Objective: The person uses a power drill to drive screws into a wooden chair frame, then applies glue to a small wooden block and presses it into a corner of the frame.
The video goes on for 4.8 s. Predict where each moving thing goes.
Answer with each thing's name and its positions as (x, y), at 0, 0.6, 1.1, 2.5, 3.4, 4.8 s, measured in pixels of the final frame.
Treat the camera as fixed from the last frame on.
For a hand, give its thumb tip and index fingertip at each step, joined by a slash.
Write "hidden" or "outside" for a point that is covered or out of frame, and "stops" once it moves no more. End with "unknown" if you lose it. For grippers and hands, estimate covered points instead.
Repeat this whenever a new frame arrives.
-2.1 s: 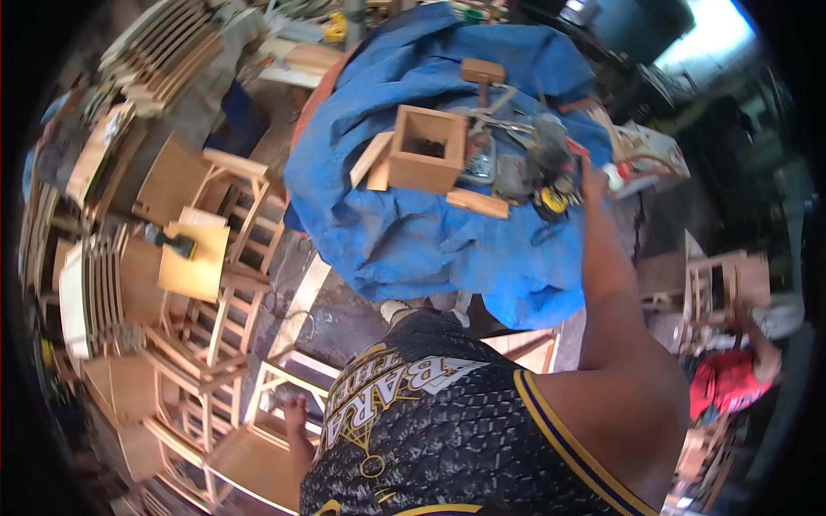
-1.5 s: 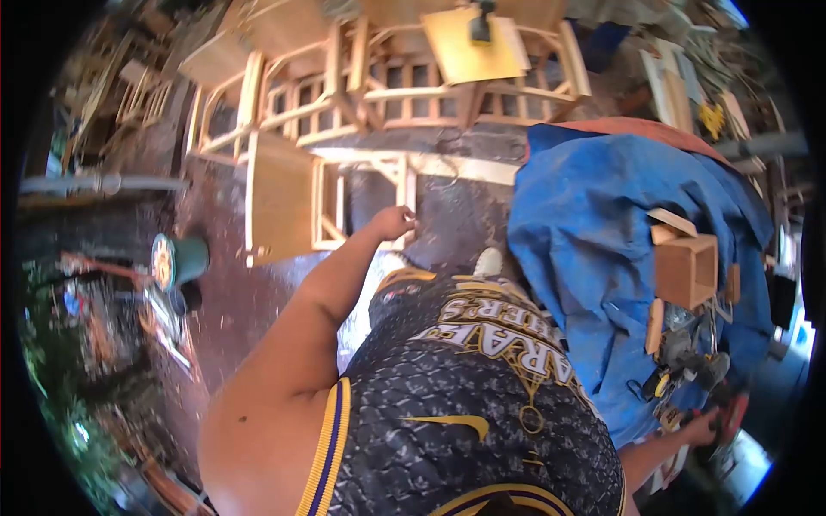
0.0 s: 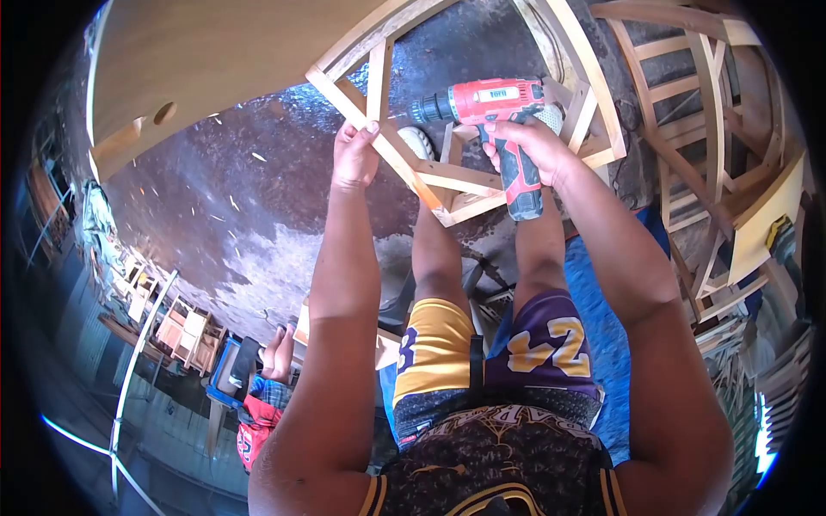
wooden chair frame: (413, 84) (411, 88) (407, 79) (423, 72) (416, 77) (405, 68)
left hand: (374, 124)/(377, 113) (377, 124)/(375, 110) (377, 124)/(377, 110) (378, 126)/(378, 110) (329, 105)/(354, 101) (332, 107)/(349, 105)

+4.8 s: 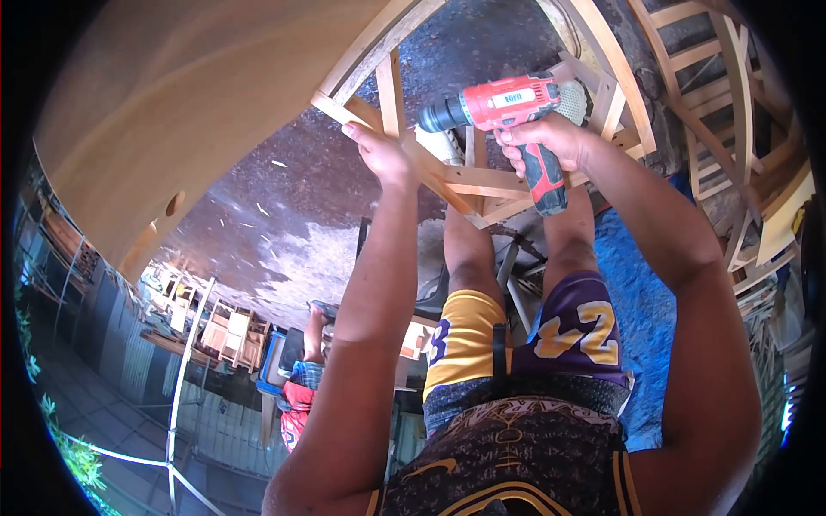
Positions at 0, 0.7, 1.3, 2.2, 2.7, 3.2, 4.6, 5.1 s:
red cordless drill: (512, 114) (500, 111) (497, 112) (549, 109) (692, 302) (543, 499) (522, 473) hidden
wooden chair frame: (413, 77) (407, 70) (406, 68) (423, 62) (410, 24) (449, 67) stops
left hand: (344, 128)/(362, 116) (347, 126)/(363, 122) (346, 124)/(359, 122) (342, 128)/(359, 125) (366, 127)/(359, 121) (543, 308)/(535, 297) (596, 445)/(599, 439) (588, 491)/(593, 490)
right hand: (505, 137)/(499, 139) (495, 138)/(496, 138) (490, 139)/(485, 139) (539, 137)/(527, 136) (656, 311)/(664, 285) (542, 495)/(546, 487) (511, 479)/(515, 467) (523, 507)/(530, 502)

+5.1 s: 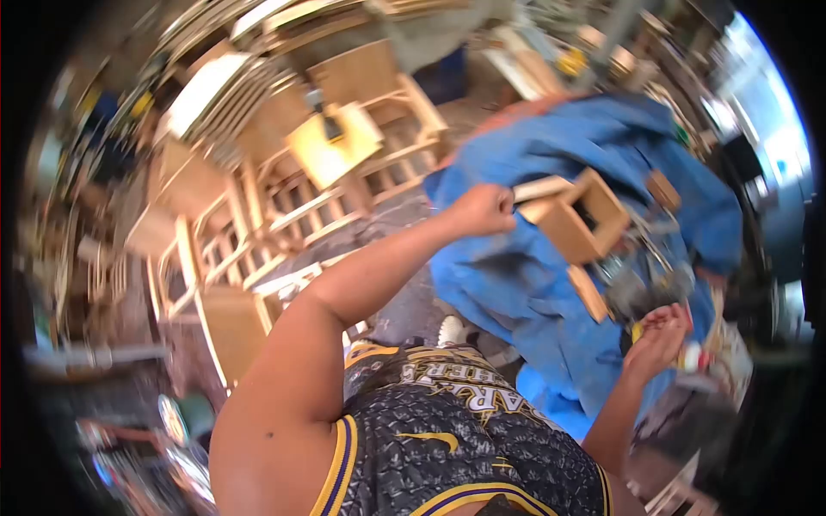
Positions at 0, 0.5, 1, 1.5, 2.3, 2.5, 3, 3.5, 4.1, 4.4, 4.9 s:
grey and yellow impact driver: (324, 115) (324, 115) (328, 116) (291, 184) (292, 305) (294, 306) (299, 306) (306, 314) stops
left hand: (507, 221)/(499, 216) (267, 335)/(261, 333) (302, 318)/(297, 319) (283, 286)/(284, 286) (286, 344)/(286, 341) (290, 347)/(290, 344) (299, 341)/(299, 338) (303, 345)/(305, 342) stops
right hand: (670, 319)/(672, 303) (340, 214)/(343, 208) (319, 122)/(338, 120) (294, 186)/(300, 190) (300, 307)/(299, 307) (302, 309)/(301, 309) (302, 310)/(305, 314) (306, 316)/(309, 322) stops

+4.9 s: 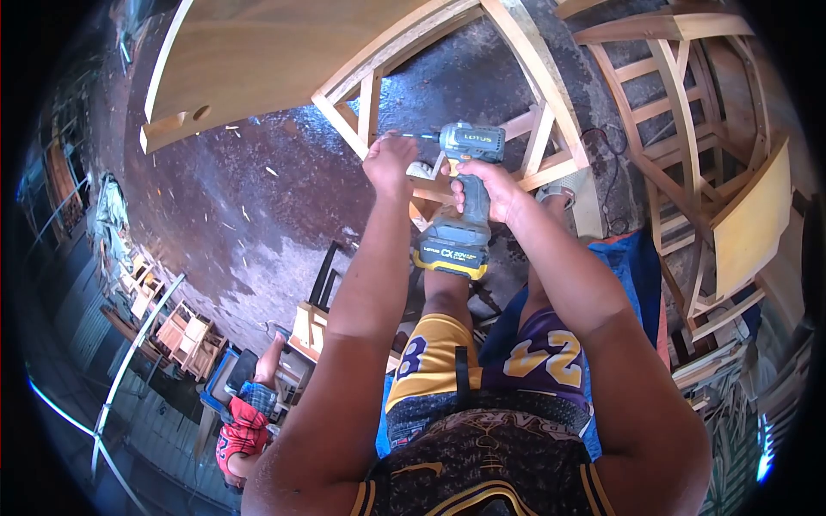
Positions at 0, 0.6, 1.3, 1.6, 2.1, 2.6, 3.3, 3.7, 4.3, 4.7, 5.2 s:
grey and yellow impact driver: (467, 192) (457, 196) (456, 190) (456, 183) (460, 164) (452, 168) (456, 164) (478, 190) (788, 308) (794, 265) (788, 258)
wooden chair frame: (413, 77) (403, 80) (393, 83) (393, 85) (392, 86) (395, 84) (402, 83) (429, 74) (421, 81) (483, 81) (447, 62)
left hand: (384, 135)/(396, 133) (355, 144)/(359, 138) (355, 144)/(358, 139) (357, 146)/(359, 141) (357, 147)/(359, 142) (359, 147)/(357, 143) (357, 146)/(355, 142) (365, 138)/(356, 142) (405, 170)/(371, 145) (542, 203)/(526, 177) (499, 218)/(481, 193)
right hand: (459, 168)/(446, 171) (454, 176)/(446, 180) (452, 169)/(444, 173) (451, 166)/(441, 172) (447, 150)/(443, 155) (442, 156)/(433, 160) (441, 148)/(434, 157) (465, 170)/(454, 174) (788, 299)/(788, 290) (799, 254)/(797, 259) (789, 245)/(791, 246)

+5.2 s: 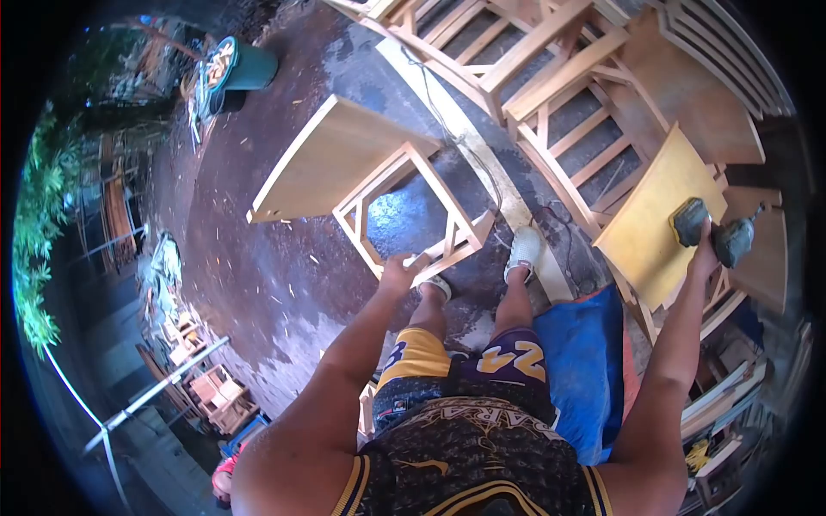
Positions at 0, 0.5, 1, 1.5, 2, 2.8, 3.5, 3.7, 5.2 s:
wooden chair frame: (381, 191) (376, 191) (377, 200) (383, 198) (394, 204) (394, 204) (394, 204) (394, 204) hidden
small mitred wooden block: hidden hidden hidden hidden hidden (561, 501) (561, 501) (555, 506) (467, 415)
left hand: (416, 267)/(410, 256) (365, 237)/(350, 224) (365, 250)/(350, 231) (358, 290)/(361, 285) (313, 266)/(306, 275) (432, 404)/(441, 397) outside outside (409, 472)/(419, 476)
right hand: (705, 219)/(717, 220) (543, 250)/(545, 249) (424, 194)/(424, 170) (454, 246)/(464, 223) (486, 360)/(491, 364) (325, 405)/(322, 400) (305, 398)/(303, 393) (316, 409)/(315, 405) (338, 414)/(339, 408)

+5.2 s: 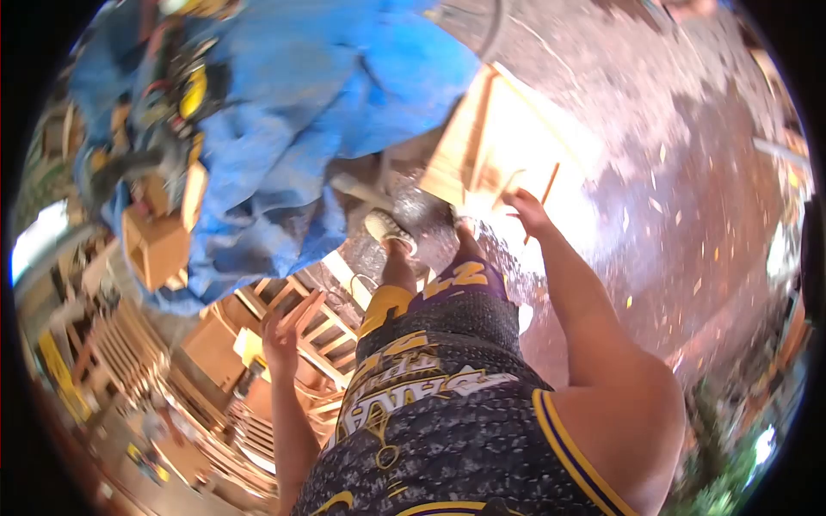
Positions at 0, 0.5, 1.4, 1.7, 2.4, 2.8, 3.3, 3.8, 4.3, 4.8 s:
wood glue bottle with red cap: (189, 3) (189, 3) (189, 3) (189, 3) (184, 9) outside hidden (603, 460) outside outside
small mitred wooden block: (194, 195) (194, 195) (178, 200) (201, 274) (237, 312) (239, 320) (251, 297) (543, 409) (560, 475) (499, 495)
small mitred wooden block: (299, 313) (321, 240) (169, 271) (169, 271) (169, 271) (169, 271) (169, 271) hidden hidden hidden
left hand: (290, 327)/(280, 311) (268, 303)/(278, 269) (183, 223)/(175, 208) (193, 289)/(202, 262) (231, 319)/(242, 309) (236, 326)/(244, 318) (252, 315)/(260, 295) (531, 427)/(541, 421) (542, 490)/(555, 478) (486, 513)/(488, 504)
right hand: (506, 197)/(507, 199) (300, 290)/(292, 283) (505, 184)/(535, 174) (342, 163)/(344, 132) (151, 34)/(144, 22) outside unknown

